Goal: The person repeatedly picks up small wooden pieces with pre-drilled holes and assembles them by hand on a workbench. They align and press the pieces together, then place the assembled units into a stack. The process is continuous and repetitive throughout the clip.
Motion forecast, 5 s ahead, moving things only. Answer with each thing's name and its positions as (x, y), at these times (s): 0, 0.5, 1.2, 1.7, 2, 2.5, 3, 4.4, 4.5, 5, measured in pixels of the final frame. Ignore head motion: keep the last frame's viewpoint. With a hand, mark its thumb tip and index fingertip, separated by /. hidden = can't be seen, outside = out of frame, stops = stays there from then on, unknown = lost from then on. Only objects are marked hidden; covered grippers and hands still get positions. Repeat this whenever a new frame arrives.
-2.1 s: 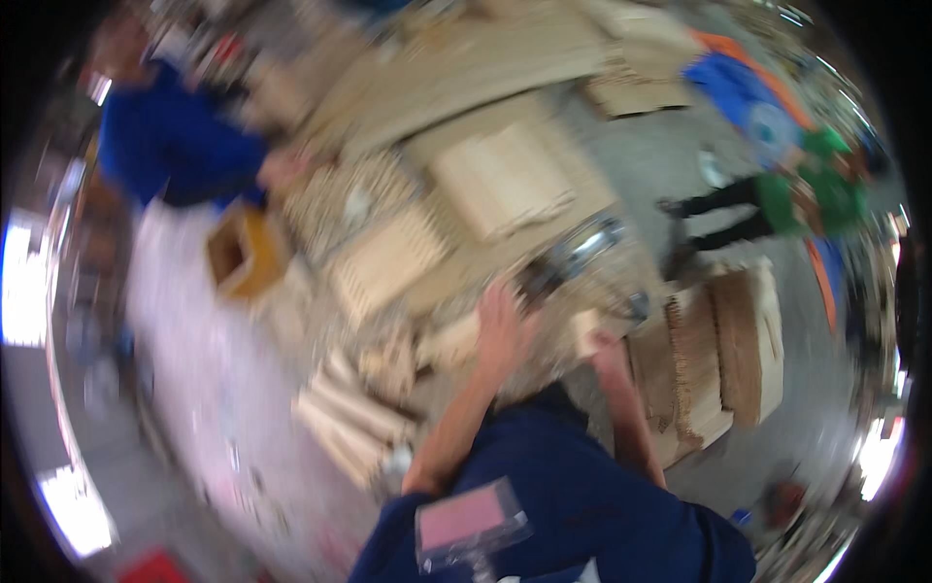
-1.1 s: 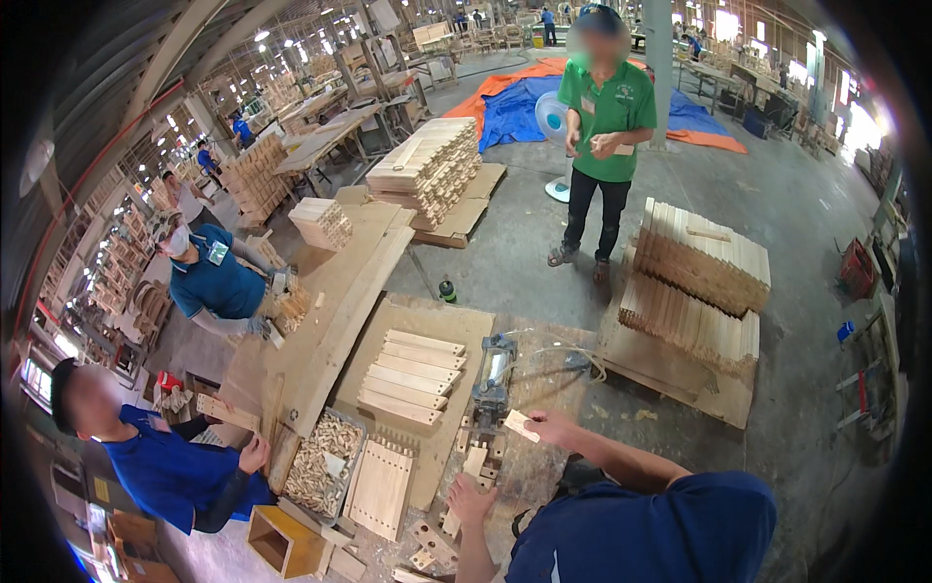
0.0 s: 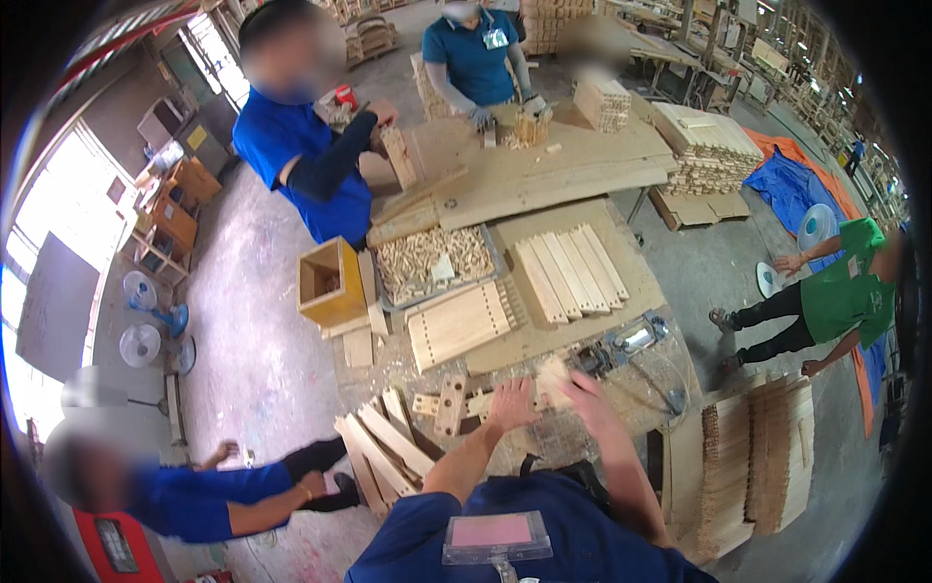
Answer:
small flat wooden block: (553, 379) (508, 377) (591, 422) (591, 432) (585, 435) (571, 439) (575, 411) (579, 425) stops
drilled wooden slat: (502, 401) (507, 398) (527, 387) (524, 392) (519, 394) (452, 219) (479, 315) (546, 332) (543, 353) (523, 416)
left hand: (538, 415)/(526, 377) (548, 411)/(537, 368) (545, 412)/(533, 371) (547, 416)/(535, 369) (553, 411)/(537, 365) (471, 212)/(473, 211) (492, 300)/(489, 299) (553, 341)/(544, 325) (550, 362)/(540, 342) (534, 417)/(535, 399)
right hand: (558, 383)/(549, 376) (513, 376)/(511, 372) (585, 422)/(581, 427) (586, 426)/(585, 427) (586, 427)/(584, 428) (575, 431)/(573, 437) (572, 414)/(584, 403) (633, 363)/(618, 369) (614, 370)/(604, 373) (563, 420)/(559, 412)

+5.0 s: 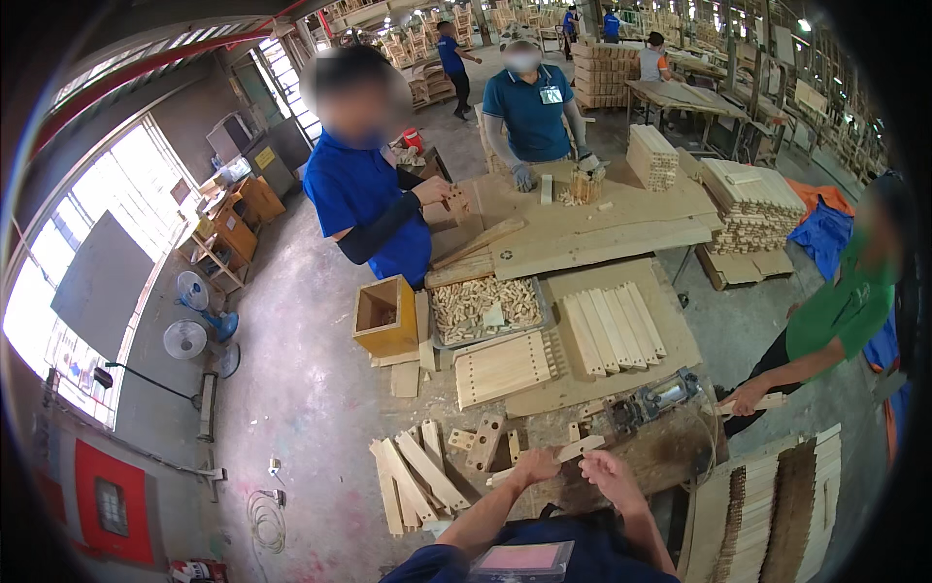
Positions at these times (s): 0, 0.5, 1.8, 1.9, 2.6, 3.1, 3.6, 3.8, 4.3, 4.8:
right hand: (586, 465)/(584, 458) (589, 461)/(588, 453) (594, 424)/(595, 421) (594, 423)/(596, 423) (596, 437)/(603, 434) (596, 437)/(601, 434) (597, 437)/(602, 434) (596, 438)/(602, 436) stops

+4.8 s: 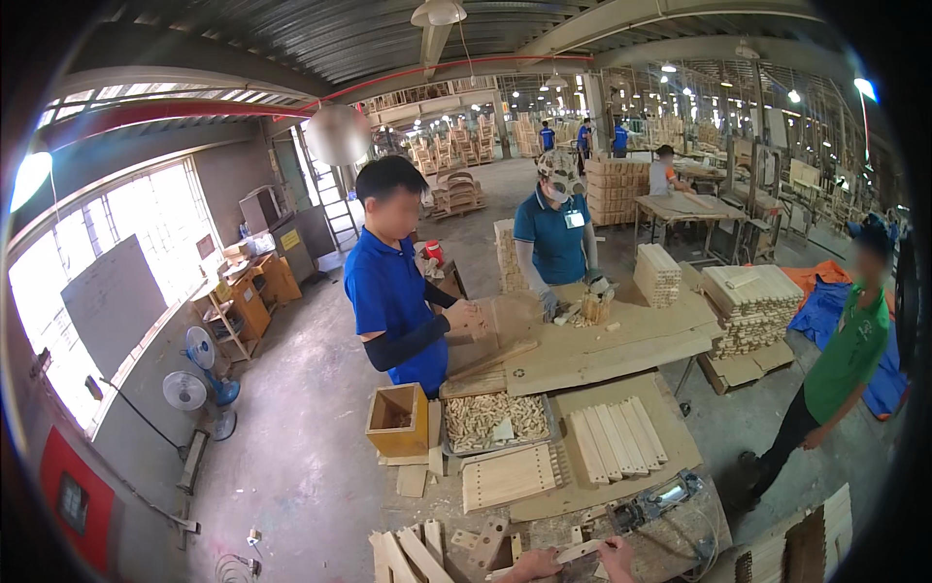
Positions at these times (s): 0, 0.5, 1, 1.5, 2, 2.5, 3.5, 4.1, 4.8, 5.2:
drilled wooden slat: (561, 557) (560, 552) (560, 553) (541, 521) (535, 422) (571, 488) (524, 516) (529, 512) (525, 491) (524, 516)
left hand: (571, 565)/(559, 553) (570, 559)/(557, 547) (569, 558)/(556, 545) (561, 515)/(553, 519) (556, 421)/(553, 422) (584, 482)/(580, 478) (538, 526)/(531, 523) (542, 515)/(544, 522) (540, 485)/(544, 491) (539, 514)/(543, 521)
right hand: (601, 539)/(607, 538) (599, 535)/(604, 534) (599, 535)/(604, 534) (588, 540)/(598, 535) (587, 557)/(590, 555) (626, 570)/(626, 571) (577, 555)/(581, 549) (580, 548)/(585, 541) stops

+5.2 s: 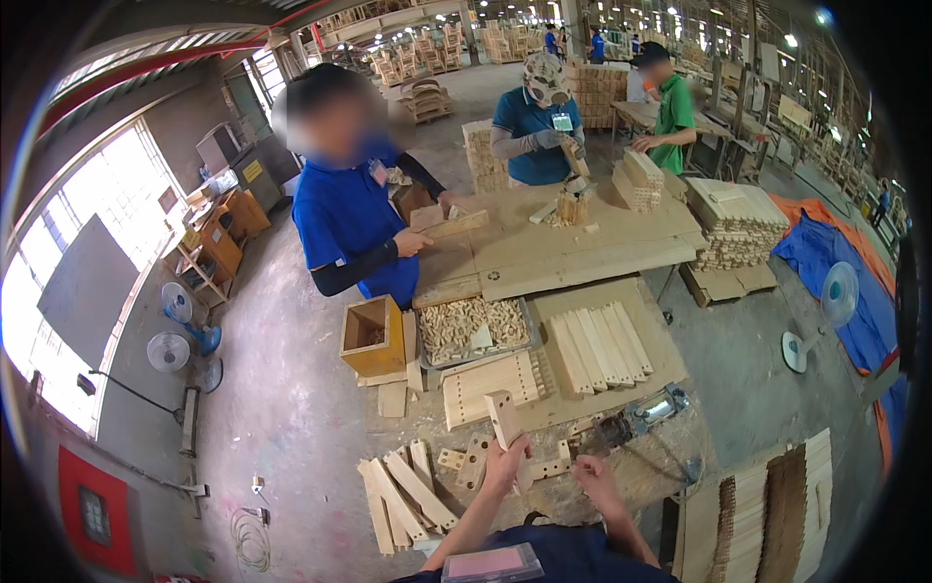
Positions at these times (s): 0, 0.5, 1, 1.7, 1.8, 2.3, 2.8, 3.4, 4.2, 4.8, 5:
drilled wooden slat: (510, 437) (495, 434) (488, 360) (547, 416) (542, 423) (535, 422) (548, 454) (547, 452) (639, 340) stops
left hand: (525, 435)/(530, 442) (509, 429)/(513, 434) (478, 334)/(500, 339) (548, 402)/(552, 409) (555, 411)/(554, 418) (531, 413)/(537, 410) (560, 470)/(566, 439) (549, 452)/(540, 448) (642, 330)/(621, 317) (622, 363)/(614, 351) (554, 381)/(545, 365)
right hand: (573, 467)/(575, 461) (563, 459)/(568, 447) (571, 438)/(573, 427) (584, 464)/(591, 453) (590, 478)/(599, 465) (539, 465)/(540, 435) (602, 457)/(608, 437) (596, 504)/(610, 481) (595, 500)/(606, 490) stops

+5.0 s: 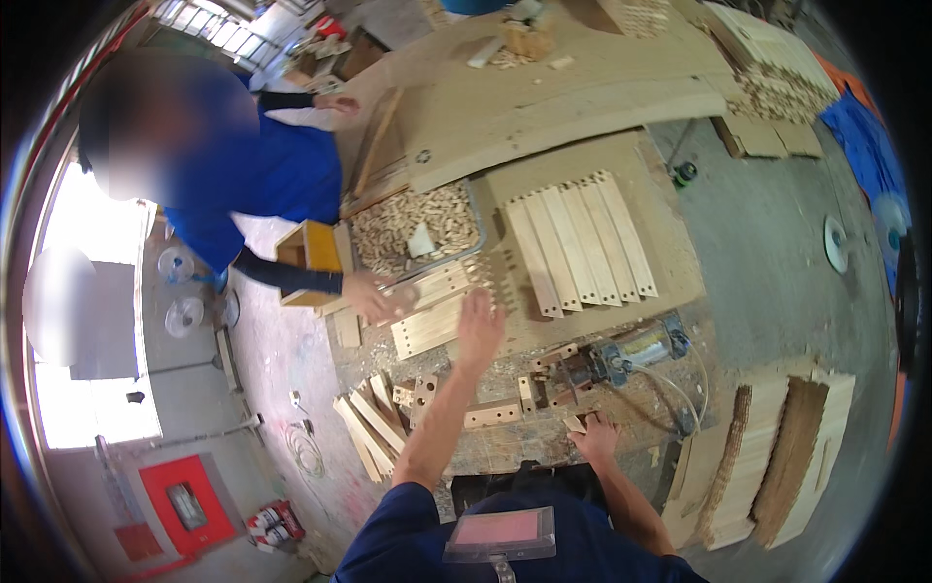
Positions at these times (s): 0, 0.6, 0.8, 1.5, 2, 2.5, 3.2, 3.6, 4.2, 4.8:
small flat wooden block: (575, 424) (584, 412) (591, 414) (577, 413) (580, 436) (571, 435) stops
drilled wooden slat: hidden (436, 289) (436, 290) (494, 379) (490, 332) hidden hidden hidden hidden hidden
bunch of three drilled wooden slats: hidden hidden hidden hidden hidden (420, 306) (383, 348) (313, 473) (482, 303) (373, 341)
left hand: (502, 305)/(488, 286) (436, 295)/(438, 266) (441, 301)/(438, 280) (498, 374)/(500, 352) (482, 342)/(480, 322) (445, 329)/(422, 309) (337, 411)/(384, 301) (334, 505)/(301, 390) (504, 311)/(484, 286) (330, 368)/(350, 335)
right hand: (569, 434)/(585, 422) (579, 424)/(596, 409) (584, 420)/(600, 407) (563, 423)/(587, 401) (566, 442)/(585, 433) (472, 339)/(458, 292) (462, 411)/(433, 353) (555, 387)/(542, 302) (636, 452)/(637, 424) (503, 437)/(517, 404)

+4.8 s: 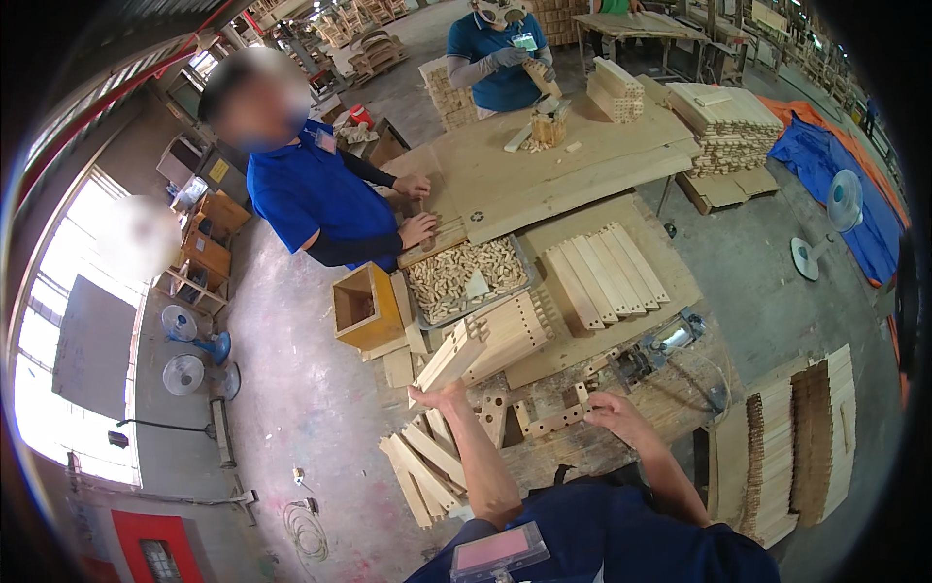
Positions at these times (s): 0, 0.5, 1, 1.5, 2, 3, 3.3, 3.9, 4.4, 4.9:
small flat wooden block: (628, 436) (628, 436) (628, 436) (628, 436) hidden hidden hidden (630, 442) (651, 435) (635, 433)
drilled wooden slat: hidden hidden hidden hidden hidden hidden (497, 326) (578, 389) (575, 398) (566, 404)
bunch of three drilled wooden slats: (449, 360) (506, 289) (491, 343) (490, 352) (504, 372) (501, 322) hidden hidden hidden hidden
left hand: (405, 383)/(423, 358) (530, 295)/(500, 296) (505, 323)/(492, 316) (489, 339)/(483, 331) (482, 346)/(487, 338) (508, 336)/(491, 317) (508, 339)/(495, 313) (582, 391)/(576, 381) (580, 396)/(568, 397) (578, 396)/(561, 403)
right hand: (586, 417)/(588, 395) (533, 308)/(532, 277) (521, 345)/(519, 305) (516, 399)/(513, 341) (517, 401)/(520, 357) (603, 428)/(612, 402) (619, 451)/(630, 427) (633, 444)/(635, 441) (651, 439)/(651, 436) (634, 438)/(636, 439)

